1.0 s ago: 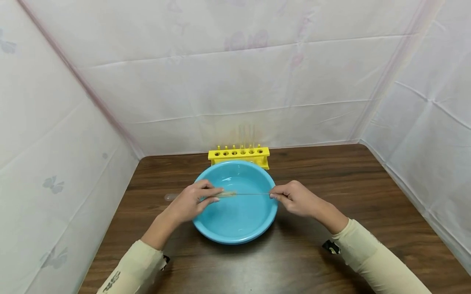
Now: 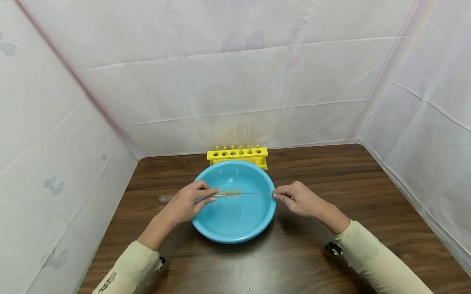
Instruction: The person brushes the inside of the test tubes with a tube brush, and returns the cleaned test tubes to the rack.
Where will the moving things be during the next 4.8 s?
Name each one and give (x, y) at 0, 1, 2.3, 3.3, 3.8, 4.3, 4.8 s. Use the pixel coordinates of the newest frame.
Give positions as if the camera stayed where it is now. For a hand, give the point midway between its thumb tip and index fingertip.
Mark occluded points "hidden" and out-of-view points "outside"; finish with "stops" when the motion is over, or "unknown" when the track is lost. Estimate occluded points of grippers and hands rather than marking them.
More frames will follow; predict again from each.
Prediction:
clear glass test tube: (192, 197) (205, 196) (214, 196) (215, 196) (213, 196) (201, 195) (197, 196)
wire tube brush with tan bristles: (244, 193) (227, 195) (220, 196) (220, 196) (220, 196) (234, 193) (237, 194)
left hand: (210, 197) (223, 197) (232, 199) (232, 200) (231, 199) (219, 197) (215, 197)
right hand: (267, 199) (250, 200) (244, 203) (246, 201) (247, 200) (259, 199) (262, 198)

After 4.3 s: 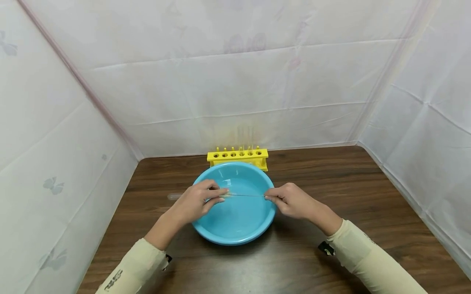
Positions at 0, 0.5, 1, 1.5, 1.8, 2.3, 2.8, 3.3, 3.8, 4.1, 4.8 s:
clear glass test tube: (201, 196) (197, 197) (196, 198) (195, 200) (192, 197) (193, 199) (196, 198) (208, 197) (212, 198) stops
wire tube brush with tan bristles: (234, 194) (238, 195) (240, 196) (241, 197) (239, 196) (239, 196) (238, 195) (225, 196) (218, 198) stops
left hand: (220, 198) (215, 198) (214, 199) (213, 200) (211, 197) (212, 198) (216, 199) (227, 199) (231, 199) stops
right hand: (260, 201) (262, 200) (265, 200) (265, 204) (262, 203) (261, 203) (260, 202) (248, 201) (242, 203) stops

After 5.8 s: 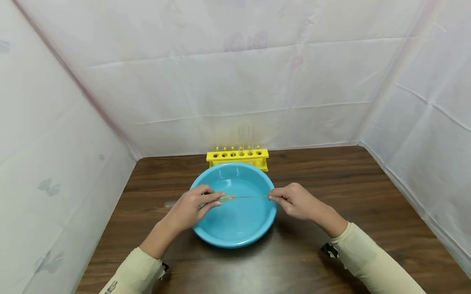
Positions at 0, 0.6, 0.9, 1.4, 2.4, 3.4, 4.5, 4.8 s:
clear glass test tube: (197, 202) (193, 204) (193, 203) (193, 199) (206, 199) (213, 200) (203, 199) (190, 201)
wire tube brush with tan bristles: (238, 197) (243, 199) (242, 199) (241, 195) (228, 198) (219, 200) (223, 199) (238, 198)
left hand: (216, 202) (213, 204) (213, 203) (214, 199) (226, 200) (232, 202) (221, 201) (210, 202)
right hand: (264, 202) (267, 204) (267, 203) (266, 199) (252, 204) (243, 206) (249, 202) (263, 203)

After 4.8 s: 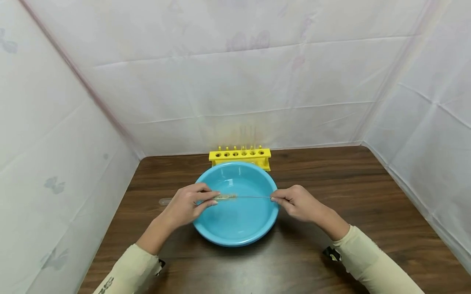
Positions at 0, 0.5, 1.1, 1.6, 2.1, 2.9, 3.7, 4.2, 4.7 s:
clear glass test tube: (193, 200) (194, 201) (196, 201) (194, 200) (194, 202) (209, 204) stops
wire tube brush with tan bristles: (241, 197) (243, 199) (243, 197) (241, 196) (241, 198) (228, 202) (219, 205) stops
left hand: (212, 201) (214, 203) (215, 201) (215, 200) (215, 203) (229, 203) (234, 205) (233, 202) (230, 204)
right hand: (265, 203) (268, 204) (268, 202) (266, 202) (265, 203) (251, 205) (245, 209) stops

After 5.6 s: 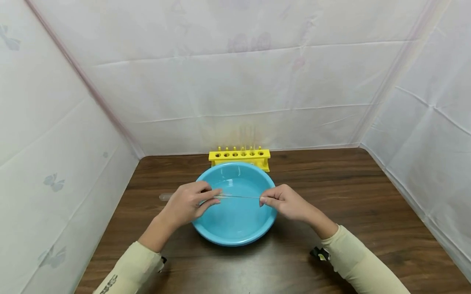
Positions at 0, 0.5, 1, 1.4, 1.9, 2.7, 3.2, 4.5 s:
clear glass test tube: (194, 197) (194, 196) (194, 197) (191, 196) (182, 195) (171, 193) (175, 188) (204, 134)
wire tube brush with tan bristles: (228, 196) (236, 196) (247, 195) (252, 194) (258, 191) (261, 189) (255, 191) (247, 194)
left hand: (218, 201) (214, 200) (213, 199) (210, 198) (200, 194) (186, 187) (197, 188) (201, 123)
right hand: (254, 205) (265, 204) (273, 203) (279, 202) (286, 199) (283, 199) (275, 201) (267, 202)

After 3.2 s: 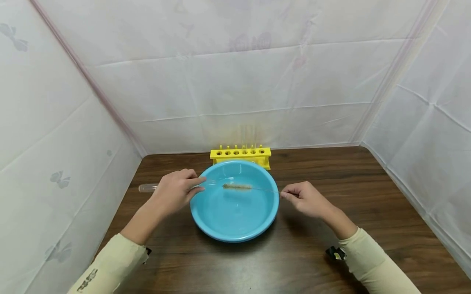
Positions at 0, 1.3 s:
clear glass test tube: (177, 185) (206, 133)
left hand: (198, 186) (203, 121)

